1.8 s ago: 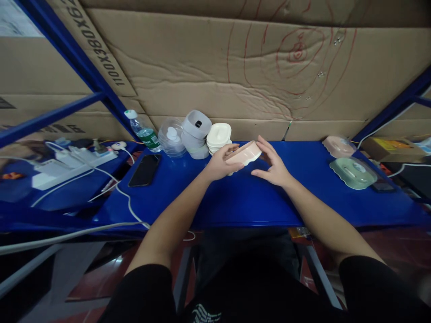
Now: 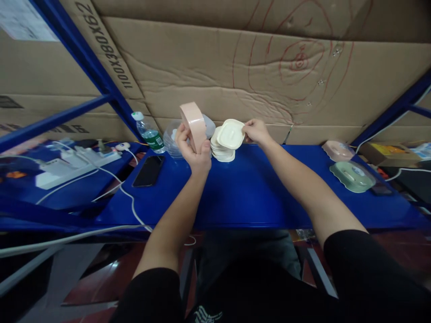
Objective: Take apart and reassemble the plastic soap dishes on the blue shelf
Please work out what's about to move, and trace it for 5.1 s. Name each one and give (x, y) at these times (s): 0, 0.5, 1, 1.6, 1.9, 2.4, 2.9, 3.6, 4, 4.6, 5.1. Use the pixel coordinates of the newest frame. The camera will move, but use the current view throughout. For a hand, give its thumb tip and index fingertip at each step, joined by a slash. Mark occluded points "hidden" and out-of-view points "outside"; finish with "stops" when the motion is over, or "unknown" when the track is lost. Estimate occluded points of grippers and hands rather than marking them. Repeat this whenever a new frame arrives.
pink slotted soap dish tray: (194, 125) (194, 124) (214, 171) (208, 171) (204, 171) stops
green slotted soap dish tray: (352, 177) (352, 177) (352, 177) (335, 171) (264, 181) (252, 176) (252, 175) (251, 175) (251, 174) (253, 175) (251, 168)
clear soap dish lid: (354, 173) (354, 173) (354, 173) (339, 169) (267, 177) (259, 166) (212, 162) (182, 166) (169, 173) (178, 170) (178, 170)
left hand: (210, 139)/(189, 124) (207, 135)/(184, 120) (217, 179)/(214, 165) (221, 175)/(212, 165) (251, 190)/(250, 164) (250, 172)/(251, 160) (203, 150)/(205, 147) (176, 157)/(174, 155) (165, 172)/(165, 171) (251, 189)/(254, 165) (249, 177)/(246, 157)
right hand: (241, 132)/(244, 128) (239, 123)/(241, 121) (295, 146)/(297, 142) (326, 179)/(333, 170) (274, 193)/(266, 176) (264, 178)/(260, 159) (255, 182)/(252, 166) (255, 191)/(249, 170) (254, 191)/(249, 170) (258, 188)/(251, 165) (257, 181)/(259, 150)

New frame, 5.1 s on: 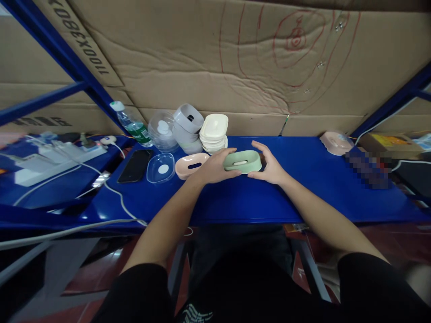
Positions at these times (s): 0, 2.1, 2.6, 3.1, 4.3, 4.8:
green slotted soap dish tray: (242, 161) hidden (209, 156) stops
pink slotted soap dish tray: (336, 144) (330, 139) (298, 147) (279, 149) stops
clear soap dish lid: (338, 141) (333, 136) (300, 144) (281, 146) (253, 160) (151, 133)
right hand: (247, 176)/(250, 142) (318, 142)/(341, 134) (289, 146)/(302, 139) (276, 157)/(280, 141) (265, 159)/(254, 161) (278, 147)/(284, 139)

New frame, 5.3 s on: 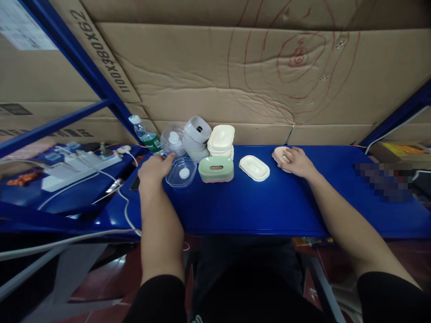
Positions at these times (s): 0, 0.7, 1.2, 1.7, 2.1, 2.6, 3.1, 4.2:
pink slotted soap dish tray: (284, 159) (254, 171) (282, 143) (284, 145) (277, 148) (264, 160) stops
cream soap dish base: hidden hidden (249, 165) (252, 162) (250, 164) (241, 158) (242, 161) (242, 161)
left hand: (173, 153)/(168, 162) (254, 186)/(244, 150) (252, 181)/(235, 145) (255, 169)/(270, 164) (262, 178)/(266, 173) (254, 176)/(257, 169) (271, 203)/(272, 193) (269, 203)/(270, 190)
right hand: (278, 164)/(282, 151) (260, 195)/(254, 158) (288, 155)/(283, 140) (284, 148)/(286, 144) (277, 152)/(279, 148) (263, 177)/(262, 157) (266, 173)/(269, 153) (266, 175)/(266, 154)

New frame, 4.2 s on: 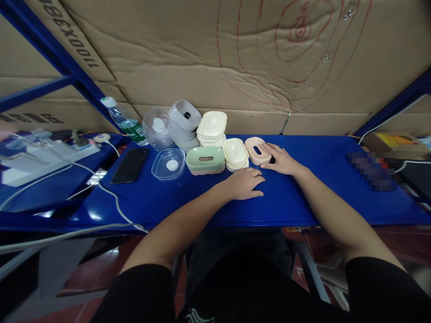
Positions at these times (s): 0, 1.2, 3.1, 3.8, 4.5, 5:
pink slotted soap dish tray: (257, 150) (275, 166) (279, 145) (266, 175) (258, 169) (255, 169)
cream soap dish base: (235, 152) (236, 150) (270, 181) (267, 189) hidden hidden
left hand: (263, 195)/(264, 181) (241, 168)/(240, 160) (259, 177)/(251, 171) (260, 183)/(260, 164) (256, 182)/(254, 161) (228, 147)/(224, 143)
right hand: (260, 166)/(261, 144) (271, 163)/(275, 165) (277, 157)/(283, 134) (276, 189)/(258, 161) (258, 185)/(252, 157) (259, 185)/(252, 158)

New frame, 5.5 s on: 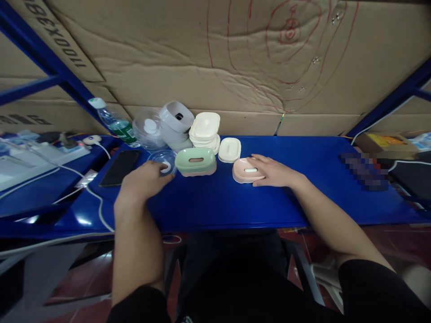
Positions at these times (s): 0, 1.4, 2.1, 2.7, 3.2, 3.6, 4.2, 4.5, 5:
green slotted soap dish tray: (196, 160) (196, 160) (196, 160) (196, 160) (196, 160) (203, 160) (216, 160) (212, 160) (226, 160)
cream soap dish base: (230, 150) (230, 150) (230, 150) (230, 150) (230, 150) (230, 150) (247, 166) (246, 174) (245, 185)
pink slotted soap dish tray: (249, 170) (252, 171) (252, 170) (288, 148) (306, 148) stops
clear soap dish lid: hidden (252, 167) (252, 166) (289, 146) (307, 145) stops
right hand: (252, 187)/(245, 159) (256, 186)/(250, 150) (257, 182)/(253, 149) (282, 155)/(288, 137) (268, 153)/(271, 138) (240, 174)/(236, 158) (262, 163)/(255, 158) (259, 165)/(249, 160) (251, 166)/(246, 152)

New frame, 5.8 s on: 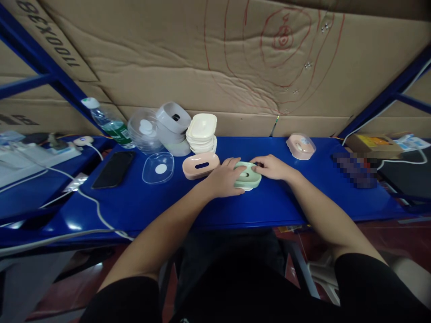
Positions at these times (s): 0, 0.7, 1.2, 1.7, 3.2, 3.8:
clear soap dish lid: (158, 168) (158, 168) (158, 168) (158, 168) hidden (247, 167)
right hand: (254, 169)/(249, 168) (255, 162)/(254, 166) (255, 160)/(253, 162) (254, 161)/(250, 163) (252, 161)/(250, 154) (249, 185)/(245, 150)

